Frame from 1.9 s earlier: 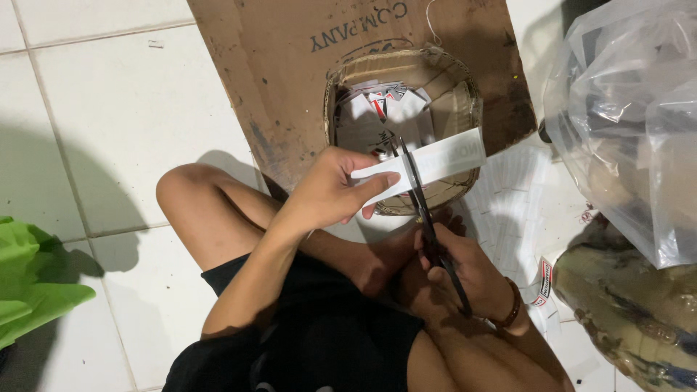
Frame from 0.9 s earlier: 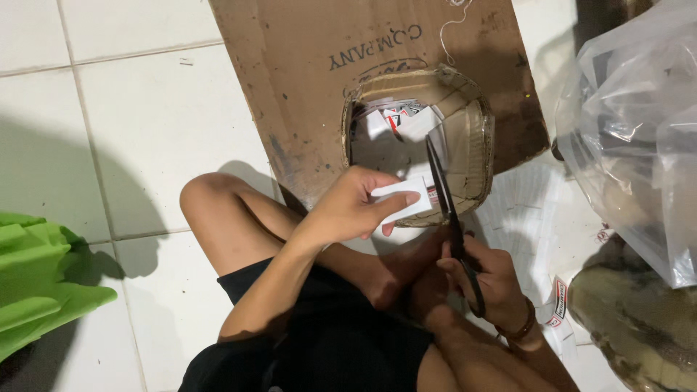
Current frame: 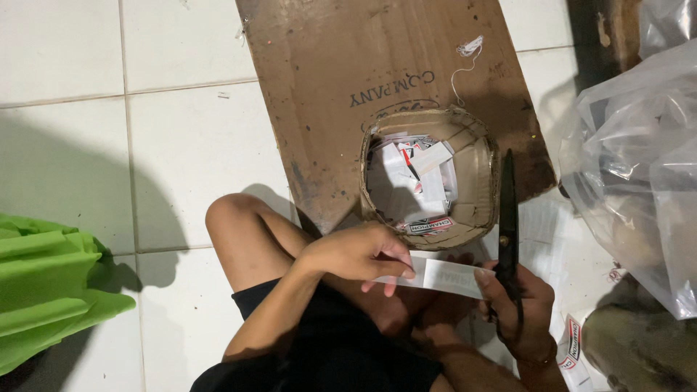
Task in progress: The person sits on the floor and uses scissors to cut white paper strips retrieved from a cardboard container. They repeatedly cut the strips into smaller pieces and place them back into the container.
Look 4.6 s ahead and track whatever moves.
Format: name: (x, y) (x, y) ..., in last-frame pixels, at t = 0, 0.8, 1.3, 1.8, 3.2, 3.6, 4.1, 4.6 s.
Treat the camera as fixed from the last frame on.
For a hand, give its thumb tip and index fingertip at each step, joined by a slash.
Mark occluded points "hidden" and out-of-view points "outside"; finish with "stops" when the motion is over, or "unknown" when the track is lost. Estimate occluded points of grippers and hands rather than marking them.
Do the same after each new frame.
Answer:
black scissors: (507, 250) (483, 252) (464, 261) (474, 253) (457, 261) (459, 258) (489, 246) (511, 252)
short white label strip: (433, 274) (436, 189) (434, 182) (423, 149) (460, 190) (426, 198) (341, 216) (355, 225)
left hand: (413, 283)/(407, 291) (414, 203)/(404, 223) (422, 193)/(405, 220) (399, 179)/(403, 197) (429, 212)/(435, 230) (423, 218)/(430, 228) (335, 221)/(334, 223) (351, 237)/(337, 231)
right hand: (483, 277)/(480, 286) (478, 280)/(468, 281) (470, 298)/(445, 279) (470, 286)/(452, 276) (453, 298)/(450, 294) (453, 285)/(460, 299) (478, 275)/(475, 290) (494, 281)/(489, 289)

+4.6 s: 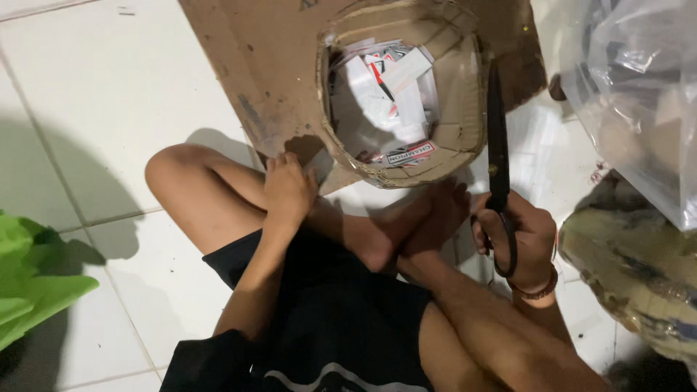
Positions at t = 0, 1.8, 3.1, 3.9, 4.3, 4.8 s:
black scissors: (499, 176) (531, 198) (557, 194) (510, 189) (499, 194) (525, 191)
short white label strip: (318, 168) (311, 182) stops
long Champion label strip: hidden hidden (208, 310) (295, 189) (410, 242) (336, 266)
left hand: (321, 176)/(304, 171) (454, 195)/(456, 192) (35, 337)/(55, 310) (380, 180)/(366, 192) (437, 248)/(441, 239) (227, 299)/(233, 288)
right hand: (480, 211)/(474, 219) (516, 228)/(497, 233) (538, 225)/(514, 225) (496, 215)/(480, 221) (467, 231)/(471, 249) (480, 226)/(486, 252)

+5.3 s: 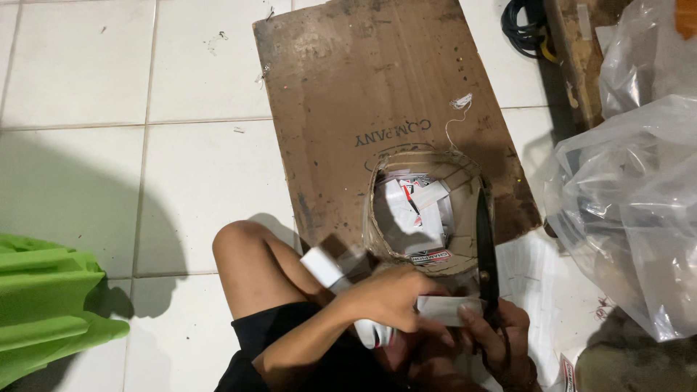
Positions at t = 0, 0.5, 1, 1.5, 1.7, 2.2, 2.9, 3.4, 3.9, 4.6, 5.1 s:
black scissors: (488, 278) (513, 271) (484, 280) (460, 289) (459, 289) (459, 290) (460, 291) (478, 277) (494, 284) (453, 291) (451, 294)
long Champion label strip: (397, 314) (425, 294) (424, 215) (440, 236) (442, 236) (441, 240) (415, 247) (413, 305) (428, 309) (430, 230) (433, 239)
left hand: (446, 346)/(445, 315) (417, 309)/(416, 325) (421, 224)/(418, 245) (437, 242)/(421, 254) (440, 245)/(433, 267) (442, 248)/(435, 270) (441, 251)/(432, 271) (452, 315)/(422, 337) (425, 320)/(412, 332) (430, 242)/(422, 258) (432, 252)/(429, 269)
right hand: (464, 313)/(474, 342) (482, 299)/(488, 323) (486, 312)/(456, 299) (461, 328)/(445, 311) (458, 325)/(445, 314) (457, 326)/(451, 320) (456, 325)/(458, 327) (465, 307)/(464, 319) (471, 314)/(468, 323) (459, 326)/(441, 314) (453, 329)/(440, 319)

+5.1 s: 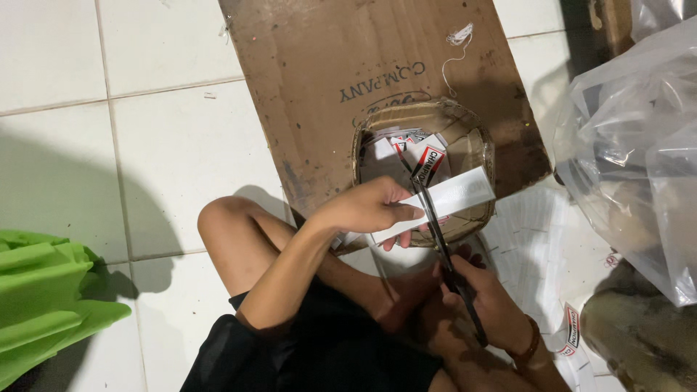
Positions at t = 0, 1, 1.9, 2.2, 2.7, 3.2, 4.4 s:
black scissors: (446, 264) (450, 262) (450, 261) (449, 258) (449, 257) (447, 258) (460, 249)
long Champion label strip: (425, 207) (428, 205) (401, 217) (400, 216) (427, 211) (409, 221) (417, 293)
left hand: (424, 222)/(421, 240) (423, 217)/(421, 235) (420, 220)/(416, 237) (419, 219)/(419, 235) (428, 221)/(423, 244) (426, 223)/(423, 246) (446, 298)/(408, 318)
right hand: (448, 303)/(437, 288) (444, 292)/(441, 287) (446, 283)/(450, 293) (449, 281)/(451, 297) (455, 299)/(435, 291) (444, 286)/(437, 286) (442, 286)/(452, 295)

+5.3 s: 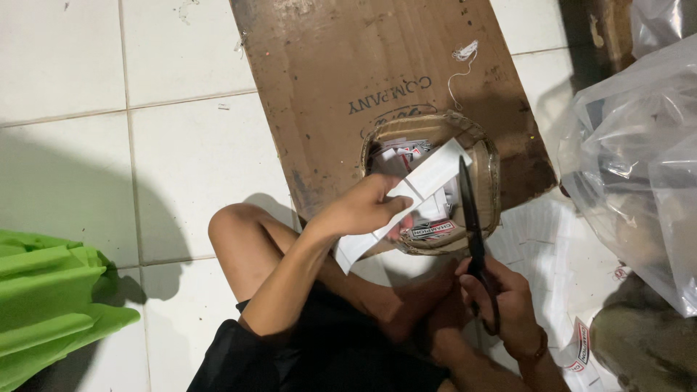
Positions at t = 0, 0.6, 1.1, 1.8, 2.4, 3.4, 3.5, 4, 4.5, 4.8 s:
black scissors: (476, 248) (456, 264) (458, 263) (456, 263) (454, 264) (461, 261) (468, 256) (497, 252) (489, 247) (468, 254)
long Champion label strip: (399, 205) (399, 207) (409, 202) (438, 200) (439, 204) (420, 215) (426, 229) (442, 275) (401, 205) (415, 188)
left hand: (416, 206)/(412, 220) (421, 199)/(416, 213) (425, 202)/(422, 215) (427, 210)/(417, 230) (431, 216)/(420, 236) (429, 222)/(425, 240) (435, 238)/(437, 252) (428, 285)/(432, 293) (402, 213)/(409, 228) (413, 206)/(414, 216)
right hand: (465, 281)/(462, 281) (454, 294)/(444, 288) (454, 291)/(447, 288) (452, 295)/(446, 294) (450, 287)/(443, 287) (453, 284)/(458, 300) (458, 285)/(463, 301) (469, 285)/(478, 306) (487, 282)/(459, 267) (467, 294)/(443, 273)

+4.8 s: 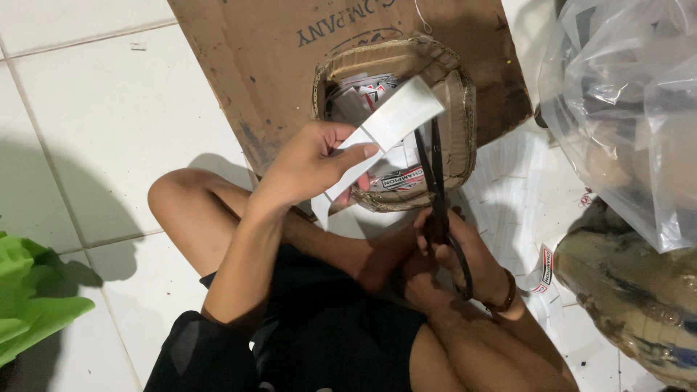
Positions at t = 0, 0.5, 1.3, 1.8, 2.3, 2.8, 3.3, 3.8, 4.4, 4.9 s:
black scissors: (440, 207) (421, 223) (423, 220) (426, 219) (426, 215) (450, 204) (469, 201) (423, 223) stops
long Champion label strip: (376, 139) (365, 143) (390, 169) (390, 167) (372, 181) (418, 243) (387, 127) (391, 162) (415, 158) (411, 160)
left hand: (375, 161)/(378, 172) (375, 153)/(377, 173) (389, 180)/(385, 201) (390, 181)/(383, 202) (389, 184)/(380, 206) (423, 255)/(420, 243) (373, 153)/(378, 172) (395, 174)/(388, 196) (394, 178)/(387, 204) (393, 180)/(386, 203)
right hand: (440, 251)/(415, 228) (419, 261)/(413, 250) (419, 260)/(417, 253) (422, 248)/(420, 250) (423, 242)/(429, 257) (437, 240)/(451, 261) (463, 238)/(438, 224) (417, 264)/(413, 251) stops

